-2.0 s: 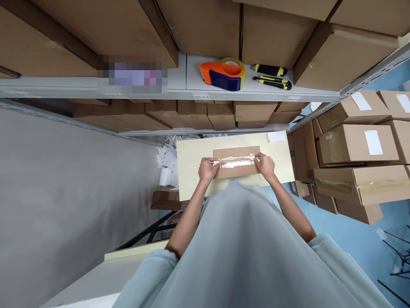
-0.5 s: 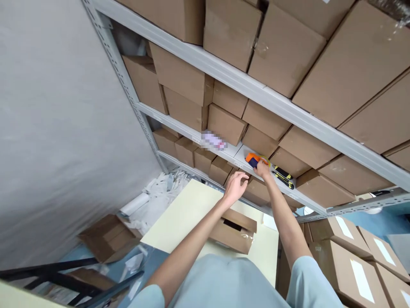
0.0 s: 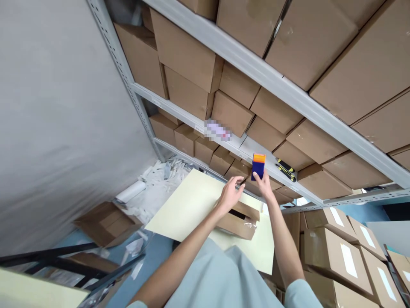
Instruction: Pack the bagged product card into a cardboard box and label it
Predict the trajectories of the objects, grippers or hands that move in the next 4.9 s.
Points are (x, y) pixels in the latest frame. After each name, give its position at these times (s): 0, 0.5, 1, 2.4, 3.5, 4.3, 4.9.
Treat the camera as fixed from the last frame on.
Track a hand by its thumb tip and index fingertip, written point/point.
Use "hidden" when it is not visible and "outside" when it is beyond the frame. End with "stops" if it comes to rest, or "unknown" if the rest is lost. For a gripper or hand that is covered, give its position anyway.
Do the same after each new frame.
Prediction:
orange and blue tape dispenser: (258, 166) (254, 190) (247, 203) (242, 244) (247, 214) (241, 215) (242, 219)
left hand: (243, 185)/(246, 180) (240, 199)/(244, 196) (229, 193)/(235, 184) (219, 219)/(218, 222) (219, 203)/(215, 205) (218, 210)/(215, 208) (220, 210)/(219, 210)
right hand: (254, 171)/(256, 167) (244, 197)/(244, 192) (238, 216)/(239, 206) (240, 248)/(250, 250) (243, 214)/(250, 219) (236, 215)/(245, 220) (235, 221)/(245, 227)

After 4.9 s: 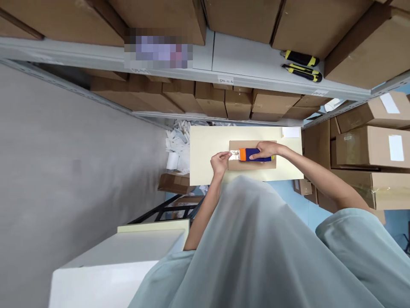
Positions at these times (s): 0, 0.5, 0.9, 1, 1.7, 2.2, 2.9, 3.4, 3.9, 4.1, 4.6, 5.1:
orange and blue tape dispenser: (256, 155) (310, 155) (304, 152) (300, 153) (290, 155) (285, 95) (249, 56) (253, 56) stops
left hand: (231, 153)/(230, 154) (232, 153)/(229, 152) (234, 152)/(229, 152) (235, 151)/(229, 152) (235, 151)/(228, 146) (286, 121)/(289, 104) (241, 118)/(243, 103) (230, 157)/(226, 149) (238, 149)/(233, 149) (234, 149)/(231, 148) (260, 165)/(258, 152) (238, 153)/(232, 152)
right hand: (247, 163)/(261, 162) (307, 160)/(313, 163) (301, 156)/(309, 159) (296, 157)/(304, 159) (287, 156)/(290, 157) (288, 109)/(290, 98) (253, 63)/(255, 46) (269, 150)/(276, 142) (272, 147)/(272, 142) (275, 147)/(273, 143) (261, 162)/(260, 151) (271, 151)/(276, 147)

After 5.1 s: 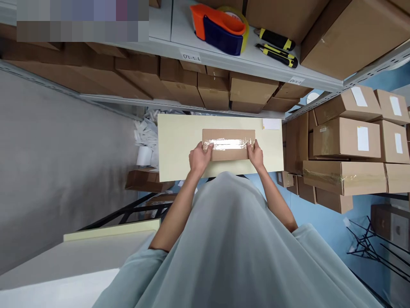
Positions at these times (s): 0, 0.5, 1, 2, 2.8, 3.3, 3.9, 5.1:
small brown cardboard box: (229, 145) (230, 141) (229, 138) (209, 142) (200, 141) stops
orange and blue tape dispenser: (220, 29) (220, 29) (220, 29) (220, 29) (218, 25) (213, 122) (260, 195) (259, 228)
left hand: (211, 144)/(205, 144) (209, 141)/(208, 144) (205, 156)/(206, 151) (185, 148)/(178, 136) (173, 127)/(178, 113) (191, 153)/(193, 141) (244, 235)/(241, 226) (188, 255)/(193, 250)
right hand: (248, 142)/(254, 139) (246, 140)/(249, 139) (247, 155)/(246, 155) (232, 165)/(231, 163) (215, 44)/(221, 28) (203, 135)/(206, 126) (252, 221)/(245, 206) (257, 242)/(265, 236)

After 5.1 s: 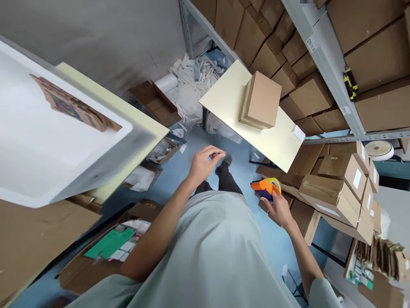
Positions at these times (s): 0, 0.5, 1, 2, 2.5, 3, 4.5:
small brown cardboard box: (261, 101) (261, 101) (261, 101) (266, 95) (263, 101) (262, 101) (272, 106)
orange and blue tape dispenser: (266, 189) (261, 152) (259, 150) (257, 156) (281, 141) (270, 126) (276, 135)
left hand: (223, 153)/(223, 156) (226, 113)/(226, 115) (231, 108)/(233, 108) (266, 110)/(255, 109) (262, 112)/(252, 113) (257, 108)/(247, 105) (276, 127)/(273, 125)
right hand: (263, 197)/(268, 198) (254, 152)/(258, 152) (249, 149)/(256, 146) (257, 156)/(258, 155) (286, 142)/(285, 141) (279, 127)/(275, 126) (283, 138)/(280, 137)

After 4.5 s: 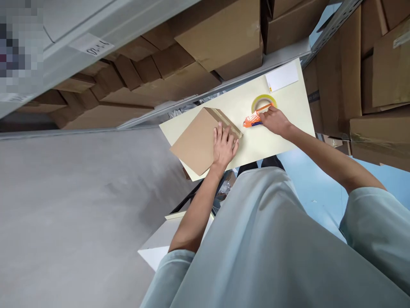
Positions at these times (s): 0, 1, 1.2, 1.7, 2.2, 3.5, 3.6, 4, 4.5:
small brown cardboard box: (205, 140) (193, 133) (194, 133) (201, 136) (202, 140) (199, 145) (199, 145) (199, 145) (203, 137)
orange and blue tape dispenser: (259, 112) (249, 154) (283, 142) (248, 119) (248, 127) outside outside outside outside
left hand: (239, 140)/(237, 133) (226, 142)/(227, 136) (229, 142)/(229, 136) (234, 162)/(236, 159) (229, 130)/(214, 117) unknown
right hand: (265, 119)/(263, 117) (255, 156)/(252, 154) (283, 148)/(283, 147) (254, 122)/(253, 123) (253, 134)/(248, 129) outside outside (139, 12)/outside (235, 155)/(237, 150)

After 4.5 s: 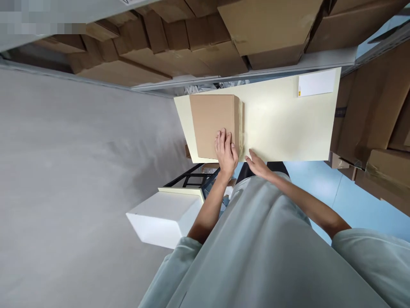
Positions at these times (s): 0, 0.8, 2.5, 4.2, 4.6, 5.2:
small brown cardboard box: (217, 126) (214, 125) (219, 128) (231, 127) (233, 126) (236, 128)
left hand: (233, 144)/(231, 132) (232, 143)/(230, 131) (193, 141)/(210, 134) (196, 128)/(208, 123) (196, 136)/(211, 129) (210, 139)/(210, 127)
right hand: (243, 153)/(246, 148) (237, 134)/(240, 130) (234, 140)/(234, 136) (255, 130)/(261, 114) (253, 154)/(266, 127) (264, 133)/(266, 127)

